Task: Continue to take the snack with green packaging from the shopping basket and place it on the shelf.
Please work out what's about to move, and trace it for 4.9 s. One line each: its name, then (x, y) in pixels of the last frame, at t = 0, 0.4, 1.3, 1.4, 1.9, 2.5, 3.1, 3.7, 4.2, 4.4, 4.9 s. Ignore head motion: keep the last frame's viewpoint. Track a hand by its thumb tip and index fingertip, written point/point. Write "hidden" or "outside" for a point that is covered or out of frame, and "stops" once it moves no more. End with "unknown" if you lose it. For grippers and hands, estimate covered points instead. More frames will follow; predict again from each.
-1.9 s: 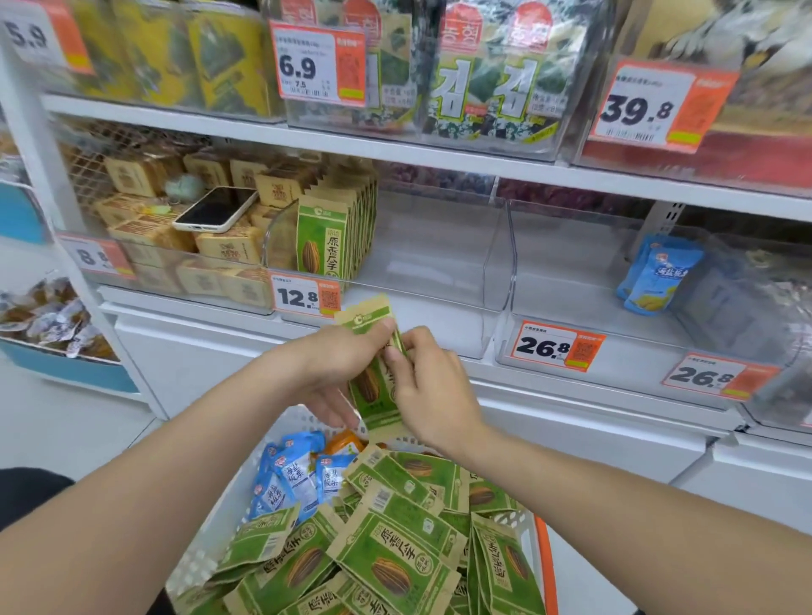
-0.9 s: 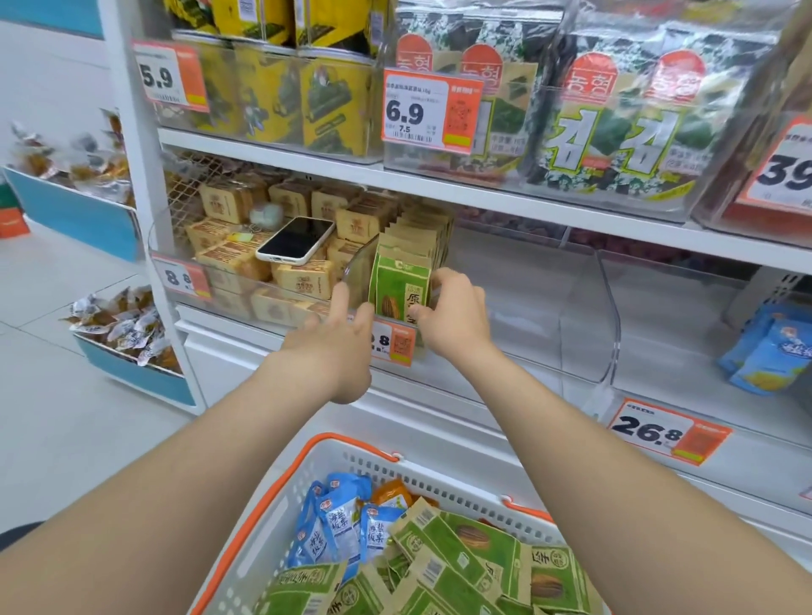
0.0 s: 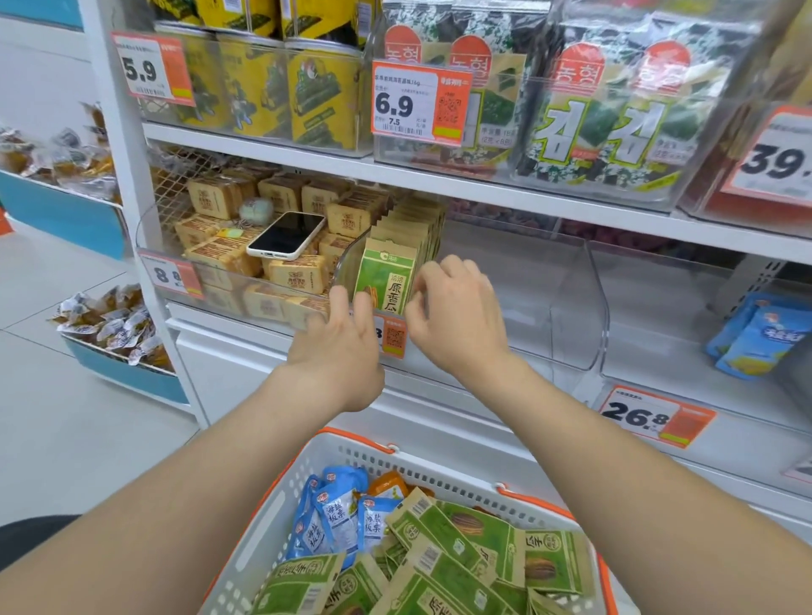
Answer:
green sunflower seed packet: (436, 596) (436, 596) (423, 465) (429, 439) (435, 329) (419, 273) (382, 286) (372, 284) stops
left hand: (372, 359)/(359, 313) (399, 488)/(395, 478) (427, 449)/(384, 459) (409, 425)/(392, 431) (408, 299)/(420, 316) (352, 333)/(346, 296) (374, 345)/(362, 314) (369, 358)/(362, 293) (371, 463)/(383, 460) (390, 492)/(411, 490) (399, 497)/(422, 490)
right hand: (421, 295)/(425, 300) (481, 525)/(482, 532) (393, 510)/(444, 473) (396, 484)/(451, 451) (437, 313)/(451, 300) (433, 283)/(443, 253) (396, 302)/(415, 315) (401, 299)/(414, 300) (431, 485)/(434, 484) (439, 560)/(447, 538) (448, 614)/(465, 586)

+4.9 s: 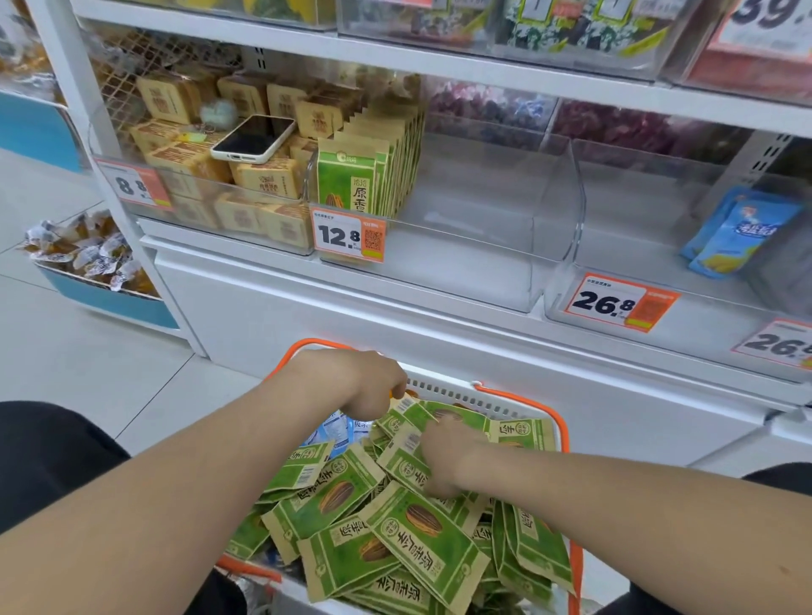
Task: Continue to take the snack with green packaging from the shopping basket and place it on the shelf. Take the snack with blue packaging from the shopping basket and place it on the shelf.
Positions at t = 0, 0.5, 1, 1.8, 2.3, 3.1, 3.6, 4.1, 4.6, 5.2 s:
green sunflower seed packet: (421, 469) (409, 409) (395, 278) (382, 169) (347, 189) stops
blue snack pouch: (364, 418) (364, 418) (364, 418) (364, 418) (364, 418) (364, 418) (364, 418) (364, 418) (379, 393) (527, 268)
left hand: (380, 384)/(403, 380) (378, 430)/(410, 366) (406, 282)/(405, 280) (331, 252)/(337, 200) (352, 245)/(328, 171) (340, 314)/(352, 303) (291, 407)/(310, 400) (301, 422)/(317, 425) (382, 364)/(387, 360) (514, 250)/(511, 228)
right hand: (429, 482)/(444, 461) (412, 373)/(421, 367) (424, 266)/(409, 273) (401, 181)/(404, 159) (372, 185)/(383, 207) (392, 332)/(407, 332) (384, 386)/(391, 392) (384, 387)/(388, 392) (403, 388)/(425, 364) (524, 238)/(557, 221)

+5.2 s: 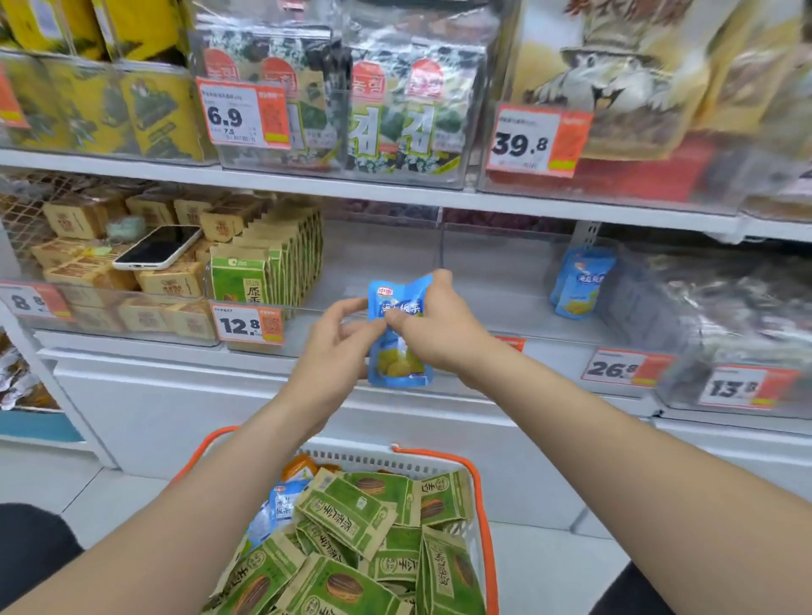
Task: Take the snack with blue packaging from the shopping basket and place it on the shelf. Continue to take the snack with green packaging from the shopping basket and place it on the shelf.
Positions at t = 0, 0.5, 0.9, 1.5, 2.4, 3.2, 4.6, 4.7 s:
blue snack pouch: (400, 334) (580, 288) (599, 297) (586, 296) (597, 290) stops
green sunflower seed packet: (450, 573) (450, 573) (450, 573) (450, 573) (450, 573) (450, 573) (393, 436) (388, 415)
left hand: (382, 321)/(379, 303) (581, 295)/(565, 273) (566, 307)/(551, 288) (560, 329)/(538, 343) (562, 318)/(539, 332) (443, 368)/(444, 364) (415, 458)/(408, 439) (397, 426)/(392, 409)
right hand: (389, 310)/(416, 293) (599, 269)/(597, 265) (597, 303)/(608, 258) (621, 305)/(617, 263) (577, 319)/(583, 314) (471, 390)/(466, 380) (421, 390)/(417, 422) (411, 348)/(420, 402)

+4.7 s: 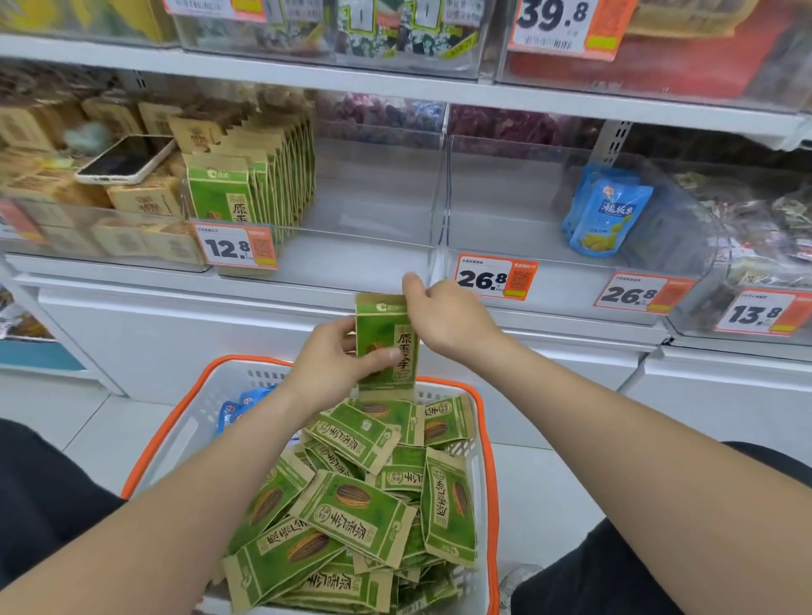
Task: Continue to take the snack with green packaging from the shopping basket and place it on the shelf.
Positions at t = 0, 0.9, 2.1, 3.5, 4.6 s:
green sunflower seed packet: (386, 342) (307, 190) (307, 196) (316, 152) (320, 147)
left hand: (396, 352)/(390, 336) (254, 133)/(287, 190) (275, 206)/(238, 140) (278, 185)/(259, 129) (371, 411)/(372, 403)
right hand: (410, 271)/(419, 328) (310, 166)/(321, 162) (318, 207)/(322, 186) (333, 184)/(342, 181) (433, 486)/(401, 483)

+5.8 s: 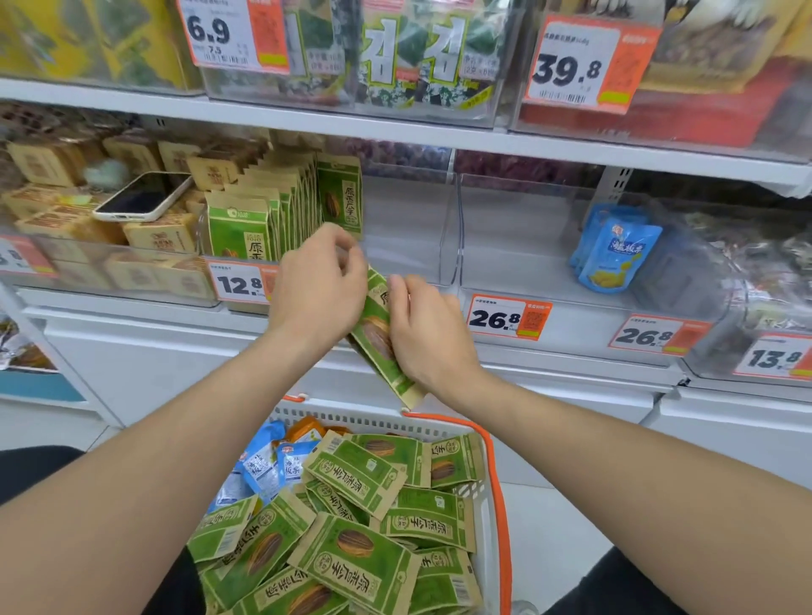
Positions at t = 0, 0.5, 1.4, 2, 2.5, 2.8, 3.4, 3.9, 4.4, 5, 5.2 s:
green sunflower seed packet: (384, 337) (349, 239) (334, 197) (334, 194) (334, 198) (334, 198) (334, 198) (334, 198) (334, 198) hidden hidden
green sunflower seed packet: (355, 473) (355, 473) (355, 473) (355, 473) (355, 473) (355, 473) (346, 466) (328, 409) (322, 299) (327, 237) (351, 219)
left hand: (358, 245)/(358, 254) (310, 179)/(304, 228) (292, 233)/(272, 189) (297, 232)/(278, 185) (330, 295)/(299, 304) (327, 387)/(303, 382) (349, 392)/(336, 379) (281, 412)/(304, 379) (311, 251)/(305, 284) (270, 181)/(282, 226) (291, 192)/(295, 189)
right hand: (394, 276)/(394, 311) (357, 201)/(362, 235) (351, 190)/(367, 168) (352, 216)/(360, 211) (332, 273)/(330, 274) (372, 380)/(373, 390) (396, 496)/(335, 497) (337, 420)/(319, 392) (336, 267)/(363, 243) (307, 196)/(315, 216) (335, 184)/(360, 198)

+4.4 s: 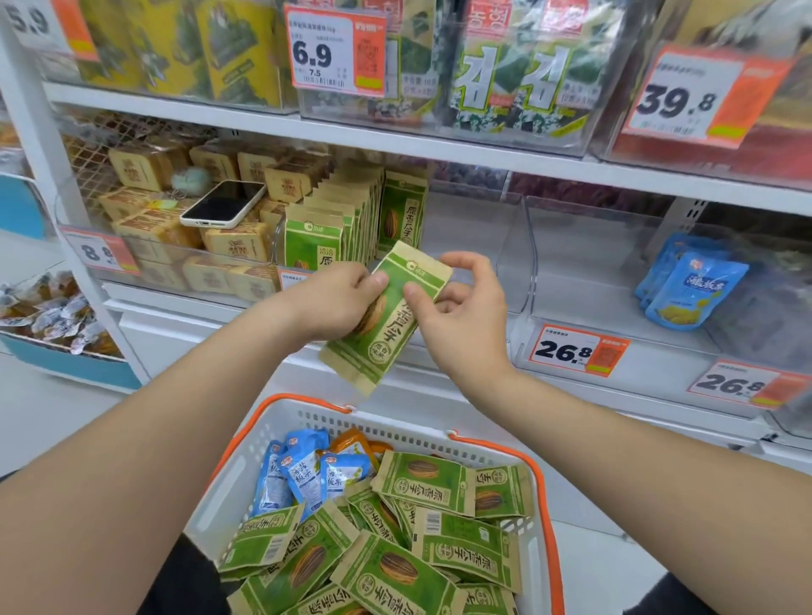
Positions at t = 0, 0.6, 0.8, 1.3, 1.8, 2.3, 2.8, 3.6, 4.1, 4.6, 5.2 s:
green sunflower seed packet: (386, 316) (397, 254) (418, 237) (412, 212) (398, 222) (396, 232) (398, 233) (396, 239) stops
green sunflower seed packet: (397, 580) (397, 580) (397, 580) (397, 580) (397, 580) (397, 580) (397, 580) (397, 580) (396, 600) (398, 604) (404, 429)
left hand: (387, 270)/(376, 302) (354, 200)/(361, 244) (371, 211)/(375, 208) (360, 250)/(341, 210) (356, 255)/(344, 215) (362, 257)/(357, 220) (366, 260)/(368, 234) (375, 431)/(358, 419) (373, 452)/(365, 449) (372, 438)/(382, 450) (377, 428)/(381, 395)
right hand: (410, 288)/(438, 266) (389, 216)/(393, 236) (412, 205)/(433, 218) (424, 213)/(442, 180) (408, 229)/(433, 210) (398, 246)/(393, 247) (406, 259)/(406, 265) (427, 415)/(435, 420) (415, 580)/(373, 573) (390, 614)/(407, 557) (375, 404)/(402, 402)

